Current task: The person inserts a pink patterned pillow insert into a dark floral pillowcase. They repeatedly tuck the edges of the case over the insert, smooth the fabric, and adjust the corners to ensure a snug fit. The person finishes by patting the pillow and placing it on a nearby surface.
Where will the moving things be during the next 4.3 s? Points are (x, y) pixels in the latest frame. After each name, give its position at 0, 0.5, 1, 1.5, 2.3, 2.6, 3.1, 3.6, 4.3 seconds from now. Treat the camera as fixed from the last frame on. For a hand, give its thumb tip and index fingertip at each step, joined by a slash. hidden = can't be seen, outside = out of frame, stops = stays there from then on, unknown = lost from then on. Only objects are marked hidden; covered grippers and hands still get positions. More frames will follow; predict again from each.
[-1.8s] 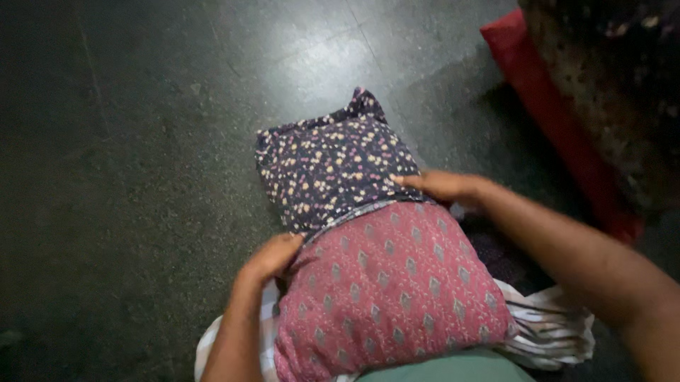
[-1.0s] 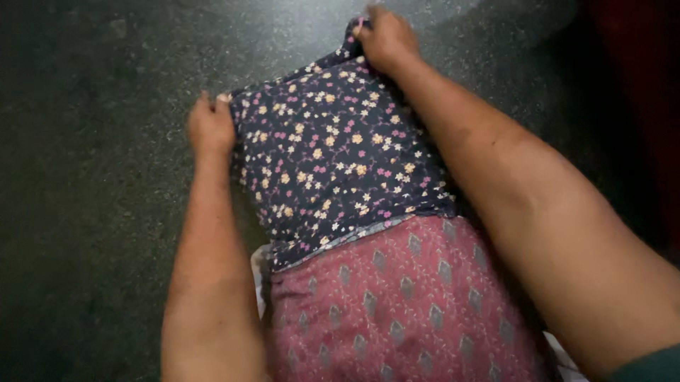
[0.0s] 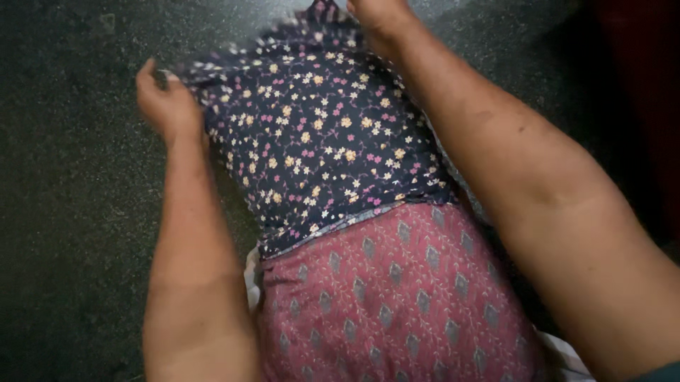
dark floral pillowcase: (317, 136) (310, 133) (304, 138) (307, 139) (314, 131) (315, 123) (320, 128) (330, 143) (310, 149)
pink patterned pillow insert: (388, 301) (388, 296) (383, 294) (379, 290) (381, 284) (385, 282) (388, 284) (386, 291) (371, 301)
left hand: (167, 73)/(148, 54) (184, 106)/(181, 109) (237, 127)/(234, 127) (233, 135)/(230, 136) (272, 136)/(263, 132) (318, 107)/(310, 101) (318, 105)/(314, 105) (331, 134)/(326, 135) (238, 159)/(235, 154)
right hand: (342, 2)/outside (325, 65)/(326, 46) (342, 86)/(338, 75) (341, 72)/(344, 76) (383, 80)/(374, 73) (383, 73)/(379, 71) (391, 86)/(391, 88) (403, 114)/(399, 107) (342, 140)/(336, 121)

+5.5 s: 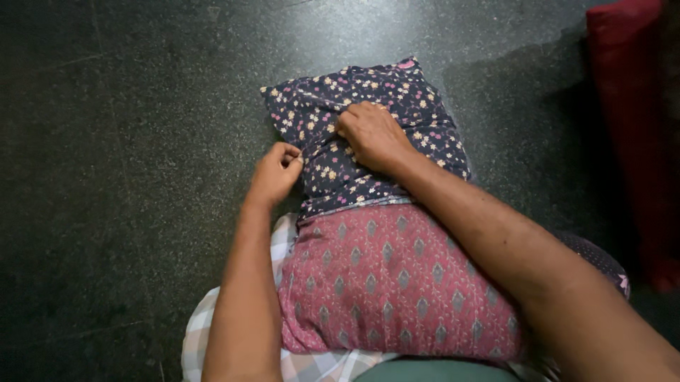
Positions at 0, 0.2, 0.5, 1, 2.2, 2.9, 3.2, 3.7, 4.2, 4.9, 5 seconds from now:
dark floral pillowcase: (361, 138) (366, 140) (358, 139) (376, 131) (374, 134) (374, 135) (373, 138) (373, 135) (379, 133) (391, 92) (383, 99)
pink patterned pillow insert: (391, 282) (394, 283) (394, 278) (394, 267) (384, 266) (383, 264) (385, 266) (386, 263) (394, 260) (370, 251) (352, 246)
left hand: (298, 159)/(297, 154) (309, 184)/(308, 182) (321, 157)/(312, 153) (348, 146)/(341, 145) (384, 131)/(383, 131) (384, 131)/(385, 130) (385, 131)/(384, 130) (388, 143)/(387, 141) (389, 147)/(374, 133) (319, 100)/(330, 83) (319, 101)/(314, 82)
right hand: (346, 138)/(343, 131) (346, 152)/(344, 142) (374, 138)/(374, 129) (431, 122)/(420, 112) (442, 145)/(432, 140) (441, 146)/(432, 138) (442, 154)/(433, 151) (437, 154)/(431, 157) (437, 110)/(425, 124) (374, 102)/(363, 93) (348, 112)/(333, 101)

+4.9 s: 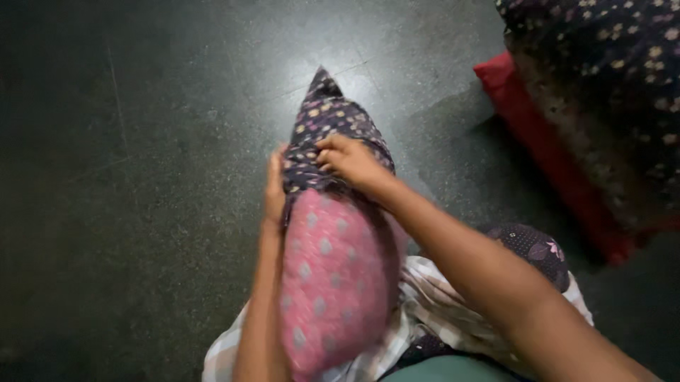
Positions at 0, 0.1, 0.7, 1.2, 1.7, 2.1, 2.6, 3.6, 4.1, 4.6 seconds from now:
dark floral pillowcase: (335, 143) (331, 150) (319, 164) (322, 158) (319, 161) (319, 163) (321, 171) (328, 168) stops
pink patterned pillow insert: (338, 276) (322, 275) (325, 274) (340, 270) (339, 272) (340, 272) (333, 282) (339, 279) (339, 273) (337, 272)
left hand: (280, 156)/(289, 144) (280, 157)/(277, 145) (271, 204)/(263, 189) (278, 184)/(265, 171) (284, 166)/(282, 166) (277, 163)/(275, 163) (292, 181)/(287, 177) (304, 178)/(304, 175) (365, 169)/(358, 157) (357, 167)/(359, 166)
right hand: (320, 152)/(312, 146) (303, 162)/(291, 156) (379, 161)/(372, 170) (368, 154)/(377, 132) (346, 145)/(345, 142) (344, 139)/(347, 137) (344, 170)/(346, 167) (364, 178)/(366, 170) (374, 170)/(376, 168) (381, 190)/(378, 186)

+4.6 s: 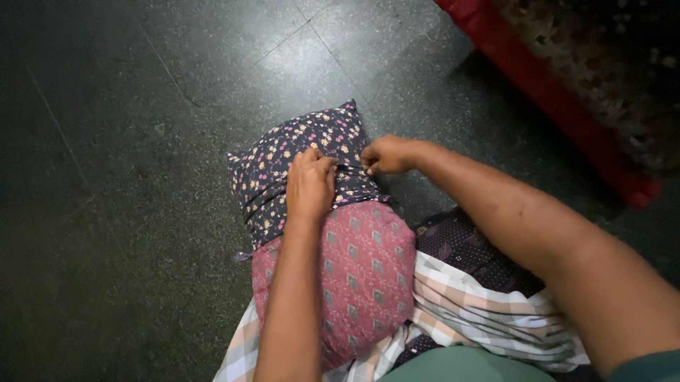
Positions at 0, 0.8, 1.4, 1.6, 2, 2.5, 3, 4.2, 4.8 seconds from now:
dark floral pillowcase: (303, 170) (303, 172) (302, 170) (302, 171) (307, 170) (310, 167) (303, 175) (302, 177) (294, 183)
pink patterned pillow insert: (342, 280) (342, 281) (342, 279) (339, 280) (343, 286) (345, 282) (344, 294) stops
left hand: (333, 165)/(335, 162) (329, 164)/(330, 158) (330, 163)/(330, 159) (327, 161)/(327, 162) (330, 170)/(327, 169) (295, 176)/(295, 171) (295, 196)/(296, 196) (271, 212)/(274, 215) (243, 228)/(237, 222)
right hand: (372, 174)/(368, 169) (365, 180)/(366, 173) (353, 166)/(350, 160) (349, 159)/(348, 153) (347, 176)/(349, 170) (337, 176)/(343, 163) (334, 194)/(341, 190) (274, 199)/(275, 194) (270, 204)/(271, 197)

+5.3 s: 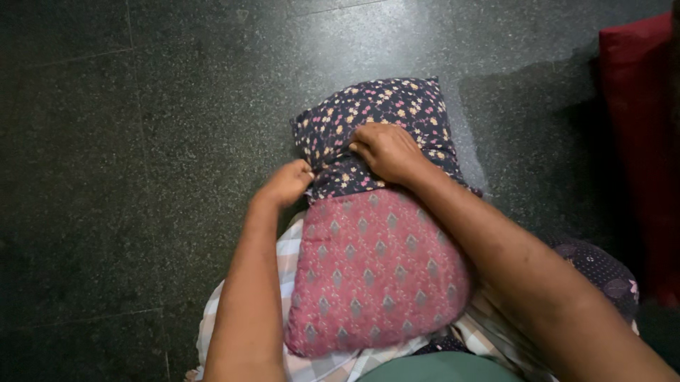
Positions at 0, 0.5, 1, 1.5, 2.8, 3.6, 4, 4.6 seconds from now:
dark floral pillowcase: (375, 138) (377, 139) (378, 136) (389, 129) (394, 136) (393, 124) (417, 113) (417, 86)
pink patterned pillow insert: (377, 270) (384, 274) (386, 268) (390, 256) (382, 259) (389, 245) (412, 250) (364, 215)
left hand: (310, 175)/(309, 175) (325, 188)/(319, 189) (332, 183)/(320, 184) (394, 153)/(382, 139) (415, 142)/(397, 137) (412, 148)/(395, 121) (383, 133)/(373, 106) (322, 108)/(326, 83)
right hand: (351, 149)/(356, 144) (368, 171)/(367, 165) (384, 170)/(382, 162) (438, 142)/(435, 134) (438, 119)/(434, 98) (438, 120)/(432, 132) (470, 116)/(443, 113) (451, 116)/(456, 92)

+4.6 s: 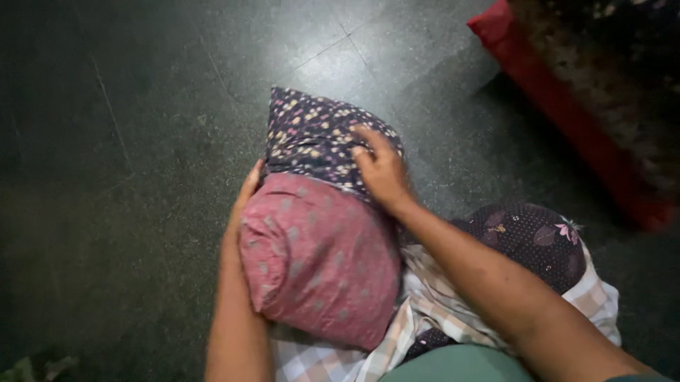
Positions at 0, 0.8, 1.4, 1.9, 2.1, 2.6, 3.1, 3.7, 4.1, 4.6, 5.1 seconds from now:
dark floral pillowcase: (329, 140) (318, 150) (316, 149) (325, 160) (331, 156) (328, 159) (327, 167) (328, 167) (327, 171) (324, 176) (330, 173)
pink patterned pillow insert: (324, 255) (348, 255) (350, 256) (344, 273) (352, 266) (352, 270) (352, 275) (354, 271) (354, 276) stops
left hand: (261, 180)/(264, 160) (287, 191)/(272, 174) (282, 165)/(282, 164) (287, 181)/(286, 180) (314, 171)/(305, 158) (324, 174)/(318, 180) (333, 200)/(327, 207) (332, 192)/(326, 197) (334, 190)/(329, 197) (311, 152)/(312, 143) (306, 173)/(282, 163)
right hand: (361, 153)/(361, 134) (366, 143)/(364, 123) (351, 135)/(351, 132) (357, 158)/(358, 160) (356, 158)/(355, 160) (345, 178)/(350, 172) (352, 202)/(360, 201) (331, 154)/(329, 135) (328, 158)/(325, 135) (329, 180)/(322, 156) (329, 181)/(320, 159)

